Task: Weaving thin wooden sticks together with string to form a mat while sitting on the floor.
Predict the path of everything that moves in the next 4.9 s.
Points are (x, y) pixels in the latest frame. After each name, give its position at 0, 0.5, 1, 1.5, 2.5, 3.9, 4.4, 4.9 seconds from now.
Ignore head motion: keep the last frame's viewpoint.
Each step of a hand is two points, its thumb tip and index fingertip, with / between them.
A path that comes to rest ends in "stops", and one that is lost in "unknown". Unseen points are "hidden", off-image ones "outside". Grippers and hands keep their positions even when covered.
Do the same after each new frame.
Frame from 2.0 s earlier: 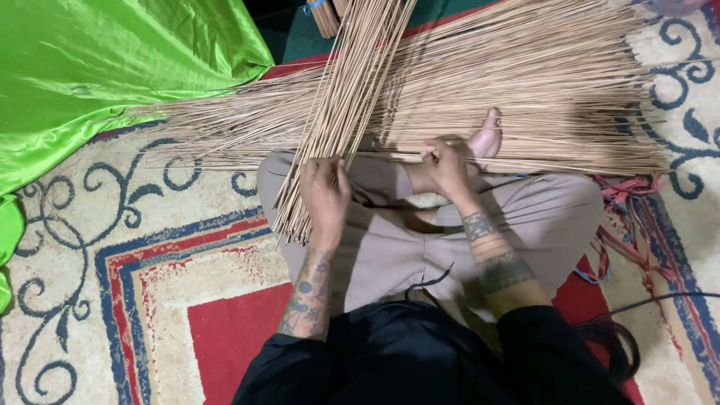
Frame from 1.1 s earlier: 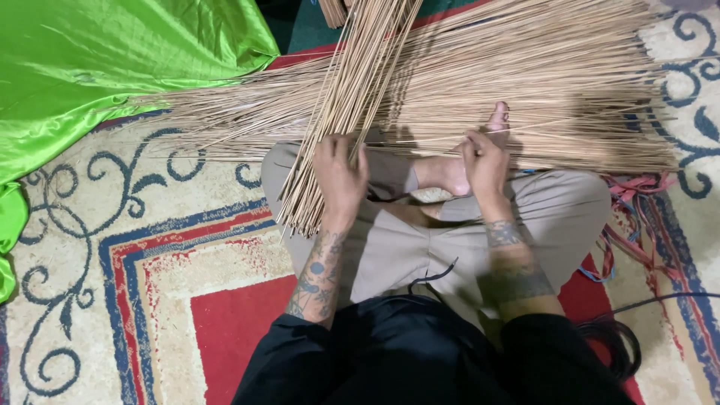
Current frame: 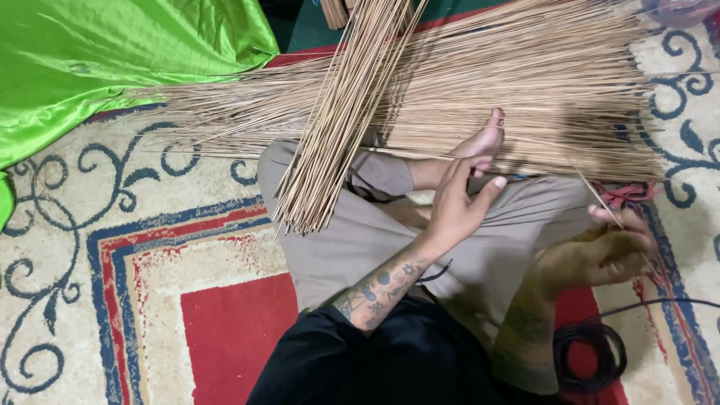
thin wooden stick: (602, 202) (467, 177) (497, 165) (455, 174) (354, 150) (248, 137) (453, 71) (527, 73)
left hand: (501, 183)/(493, 159) (373, 144)/(385, 140) (360, 151)/(345, 117) (427, 169)/(436, 172) (365, 160)/(370, 140) (406, 169)/(417, 168) (487, 182)/(495, 181) (446, 209)/(454, 214)
right hand: (632, 229)/(621, 215) (543, 186)/(525, 175) (545, 177)/(534, 169) (507, 176)/(492, 170) (533, 174)/(524, 168) (487, 184)/(490, 181) (516, 145)/(507, 130) (555, 15)/(541, 7)

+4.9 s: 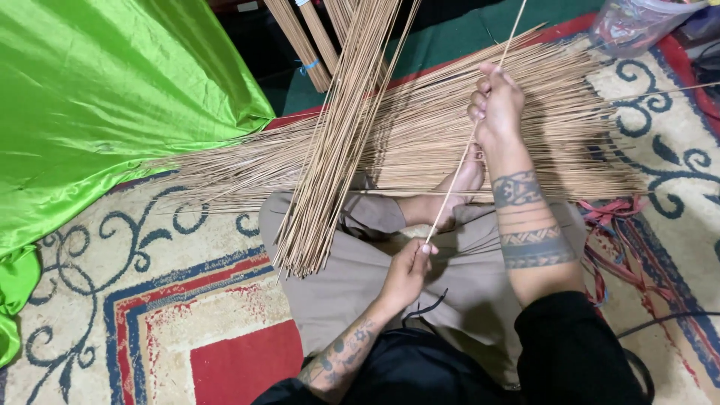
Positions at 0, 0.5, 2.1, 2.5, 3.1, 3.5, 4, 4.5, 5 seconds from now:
thin wooden stick: hidden hidden hidden (556, 107) (337, 188) (295, 185) (296, 203) (286, 196) (303, 179)
left hand: (425, 248)/(434, 252) (336, 173)/(336, 170) (394, 210)/(392, 200) (394, 211)/(394, 199) (347, 189)/(353, 186) (342, 194)/(350, 191) (388, 208)/(394, 204) (378, 214)/(381, 191) (379, 204)/(387, 193)
right hand: (495, 72)/(482, 67) (422, 190)/(421, 183) unknown

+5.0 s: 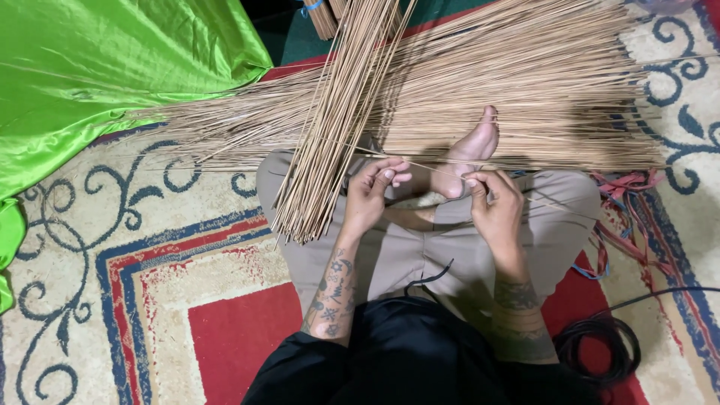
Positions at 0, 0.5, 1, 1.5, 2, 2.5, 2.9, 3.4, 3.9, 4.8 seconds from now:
thin wooden stick: (309, 139) (306, 132) (299, 151) (569, 71) (492, 103) (429, 98) hidden hidden hidden hidden
thin wooden stick: hidden hidden hidden hidden hidden hidden hidden hidden (635, 186) (405, 164)
left hand: (391, 168)/(399, 156) (431, 174)/(436, 175) (403, 173)/(412, 175) (395, 169)/(402, 161) (424, 207)/(438, 210) (384, 201)/(390, 202) (314, 164)/(313, 163) (339, 163)/(334, 158) (383, 180)/(384, 169) (403, 168)/(408, 162)
right hand: (469, 177)/(467, 179) (453, 182)/(454, 180) (460, 182)/(454, 184) (550, 164)/(547, 148) (488, 115)/(488, 102) (434, 136)/(414, 136) (430, 167)/(427, 162) (455, 154)/(448, 150) (666, 221)/(662, 208) (467, 175)/(458, 166)

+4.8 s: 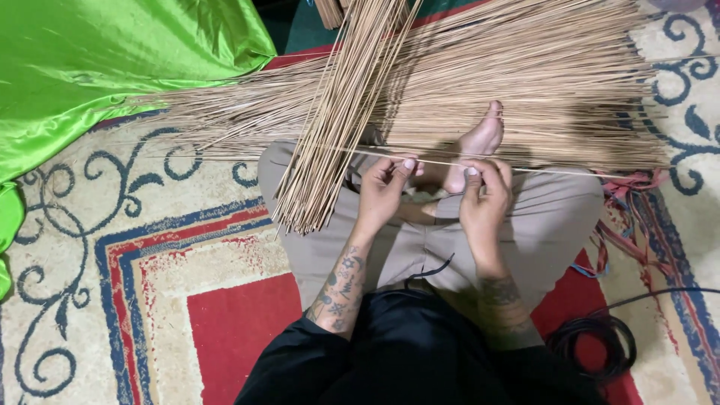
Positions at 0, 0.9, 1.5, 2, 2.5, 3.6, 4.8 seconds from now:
thin wooden stick: (411, 159) (410, 169) (412, 166) (411, 175) (402, 171) (407, 161) (352, 160)
left hand: (409, 162)/(414, 156) (405, 169)/(416, 165) (387, 163)/(397, 159) (413, 173)/(418, 171) (399, 169)/(403, 166) (334, 153)/(345, 152) (341, 162)/(344, 149)
right hand: (474, 172)/(465, 163) (460, 170)/(450, 169) (474, 169)/(465, 164) (448, 178)/(440, 170) (456, 178)/(458, 160) (547, 167)/(534, 168) (560, 181)/(560, 175)

